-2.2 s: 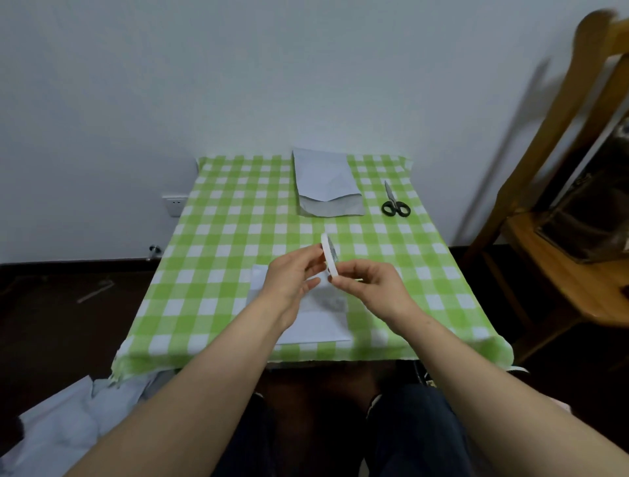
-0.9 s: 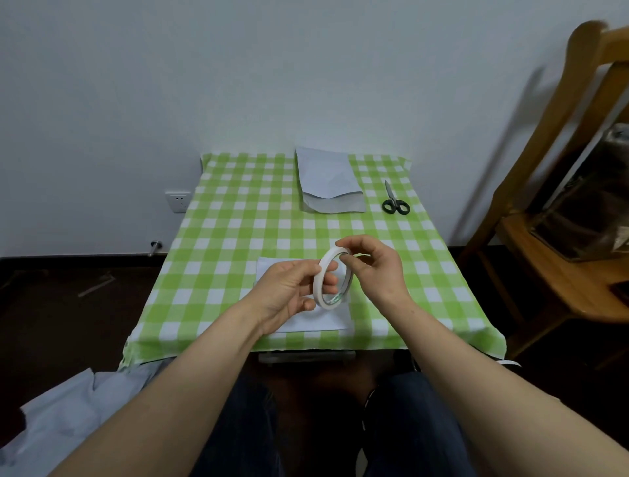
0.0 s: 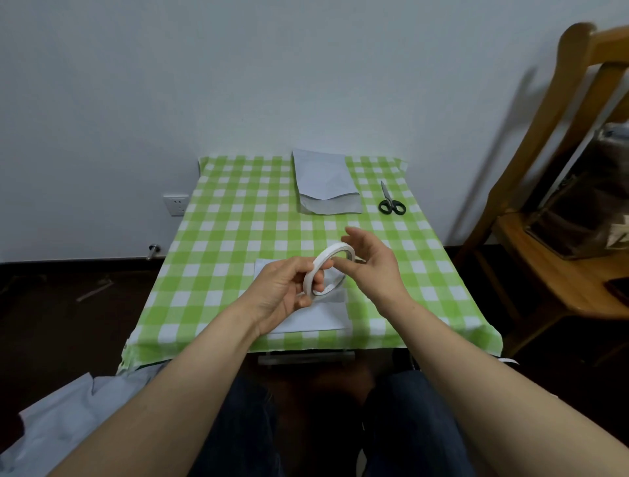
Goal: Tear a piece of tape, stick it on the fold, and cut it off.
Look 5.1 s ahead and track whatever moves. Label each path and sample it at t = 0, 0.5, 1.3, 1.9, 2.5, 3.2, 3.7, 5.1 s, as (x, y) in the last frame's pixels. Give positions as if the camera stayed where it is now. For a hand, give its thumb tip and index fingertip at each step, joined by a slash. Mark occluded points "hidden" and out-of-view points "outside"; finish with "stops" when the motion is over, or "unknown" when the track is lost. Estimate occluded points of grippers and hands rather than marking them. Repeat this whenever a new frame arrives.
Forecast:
white tape roll: (329, 270) (330, 273) (334, 270) (335, 265) (337, 264) (339, 268) (339, 274) (367, 271)
left hand: (314, 267)/(333, 270) (317, 266)/(333, 273) (322, 269)/(338, 274) (322, 265)/(338, 269) (326, 269)/(343, 266) (329, 265)/(342, 264) (320, 256)/(328, 264) (314, 225)/(315, 226)
right hand: (332, 260)/(340, 232) (342, 254)/(330, 236) (348, 253)/(337, 235) (346, 249)/(345, 214) (348, 245)/(339, 223) (351, 249)/(344, 228) (344, 255)/(346, 264) (365, 249)/(350, 246)

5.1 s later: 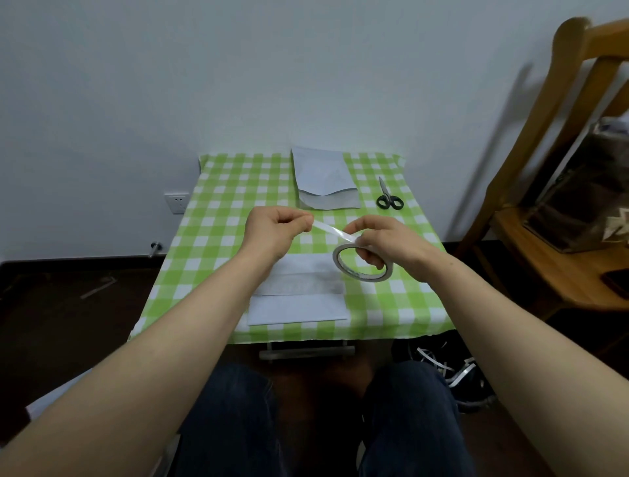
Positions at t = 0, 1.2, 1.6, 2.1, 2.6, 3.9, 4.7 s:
white tape roll: (363, 262) (376, 278) (378, 284) (371, 281) (374, 284) (367, 283) (383, 272)
strip of white tape: (332, 230) (310, 265) (306, 276) (298, 274) (299, 280) (297, 289) (298, 290)
left hand: (311, 217)/(312, 218) (274, 269)/(272, 268) (268, 275)/(262, 276) (258, 275)/(248, 282) (259, 280)/(242, 281) (257, 289)/(245, 291) (257, 289)/(244, 291)
right hand: (361, 240)/(347, 237) (350, 259)/(346, 263) (355, 271)/(354, 278) (346, 268)/(349, 278) (355, 266)/(352, 276) (357, 267)/(350, 273) (353, 266)/(346, 272)

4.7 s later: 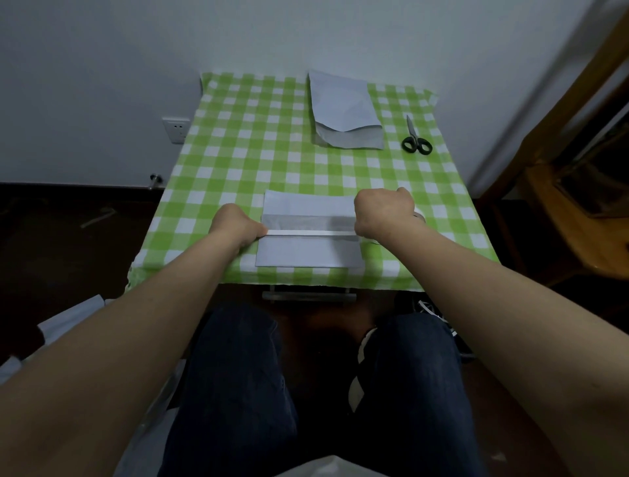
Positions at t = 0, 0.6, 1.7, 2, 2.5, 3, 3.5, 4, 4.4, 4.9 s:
left hand: (266, 229)/(253, 230) (266, 229)/(251, 229) (265, 231)/(253, 230) (265, 231)/(252, 229) (264, 232)/(251, 229) (262, 233)/(251, 233) (261, 232)/(255, 231) (321, 242)/(331, 232) (329, 250)/(337, 223) (336, 253)/(343, 224)
right hand: (375, 211)/(368, 217) (375, 211)/(367, 217) (369, 214)/(362, 219) (366, 215)/(359, 218) (366, 215)/(361, 220) (362, 217)/(357, 220) (363, 216)/(359, 222) (363, 218)/(359, 222) (371, 212)/(369, 218) (378, 216)/(380, 219)

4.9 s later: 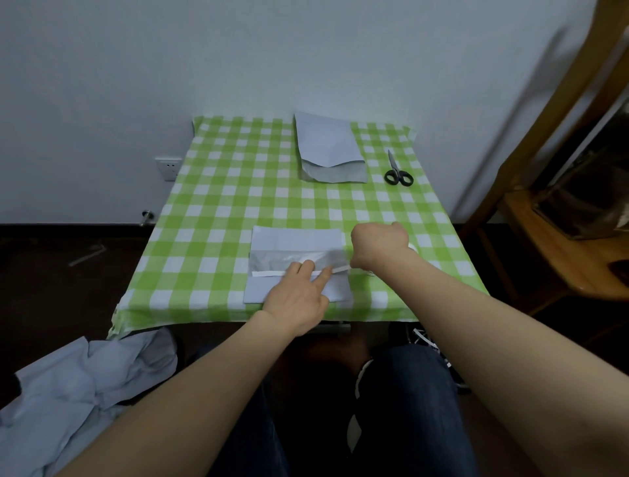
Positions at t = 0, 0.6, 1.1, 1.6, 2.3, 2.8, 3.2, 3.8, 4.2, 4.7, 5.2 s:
black-handled scissors: (396, 170) (396, 170) (396, 170) (400, 168) (405, 189) (386, 220) (399, 281) (383, 287) (380, 284) (370, 288) (361, 291)
left hand: (323, 287)/(329, 257) (329, 287)/(329, 259) (326, 282)/(330, 258) (336, 221)/(333, 234) (336, 238)/(345, 242) (327, 259)/(332, 253) (337, 267)/(334, 262) stops
right hand: (363, 249)/(364, 251) (374, 242)/(385, 246) (364, 236)/(362, 244) (416, 190)/(407, 190) (404, 198)/(414, 196) (376, 228)/(387, 247) (399, 266)/(405, 324) (379, 274)/(387, 326) (376, 274)/(385, 321) (360, 282)/(375, 321) (350, 292)/(364, 323)

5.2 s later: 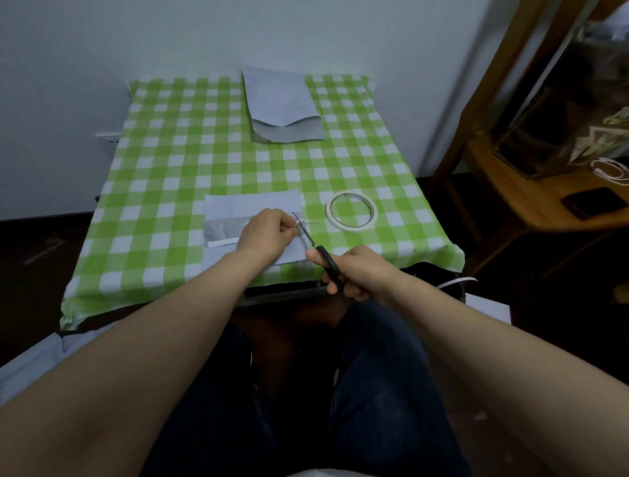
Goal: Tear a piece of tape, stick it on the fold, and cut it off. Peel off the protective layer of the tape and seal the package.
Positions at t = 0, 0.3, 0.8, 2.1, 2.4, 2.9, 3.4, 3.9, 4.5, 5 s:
black-handled scissors: (316, 247) (316, 247) (314, 251) (373, 177) stops
left hand: (295, 226)/(293, 228) (297, 226)/(292, 224) (296, 229)/(292, 227) (297, 229)/(296, 226) (276, 225)/(282, 210) (273, 254)/(269, 220) (276, 258)/(271, 224) (278, 254)/(274, 220) (214, 273)/(219, 237) (220, 255)/(211, 240)
right hand: (305, 249)/(324, 278) (304, 251)/(322, 278) (301, 253)/(324, 280) (383, 190)/(385, 193) (353, 202)/(330, 186) (295, 264)/(286, 244) (321, 258)/(312, 247) (297, 263)/(282, 237) (302, 260)/(290, 242) (308, 252)/(289, 234)

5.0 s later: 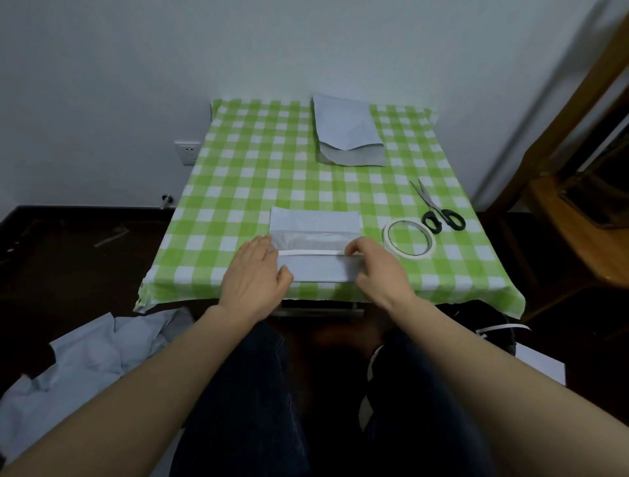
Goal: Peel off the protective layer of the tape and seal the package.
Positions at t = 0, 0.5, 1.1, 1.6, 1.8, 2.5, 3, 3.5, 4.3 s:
left hand: (285, 264)/(274, 249) (350, 256)/(344, 235) (351, 254)/(342, 233) (343, 242)/(344, 236) (341, 248)/(343, 244) (353, 252)/(352, 246) (354, 247)/(353, 247) (353, 249)/(352, 250) (353, 253)/(354, 250)
right hand: (365, 273)/(347, 254) (383, 248)/(375, 241) (367, 242)/(363, 234) (370, 245)/(367, 242) (364, 249)/(362, 254) (358, 249)/(357, 262) (358, 249)/(357, 260) (356, 252)/(354, 263) (354, 256)/(352, 263)

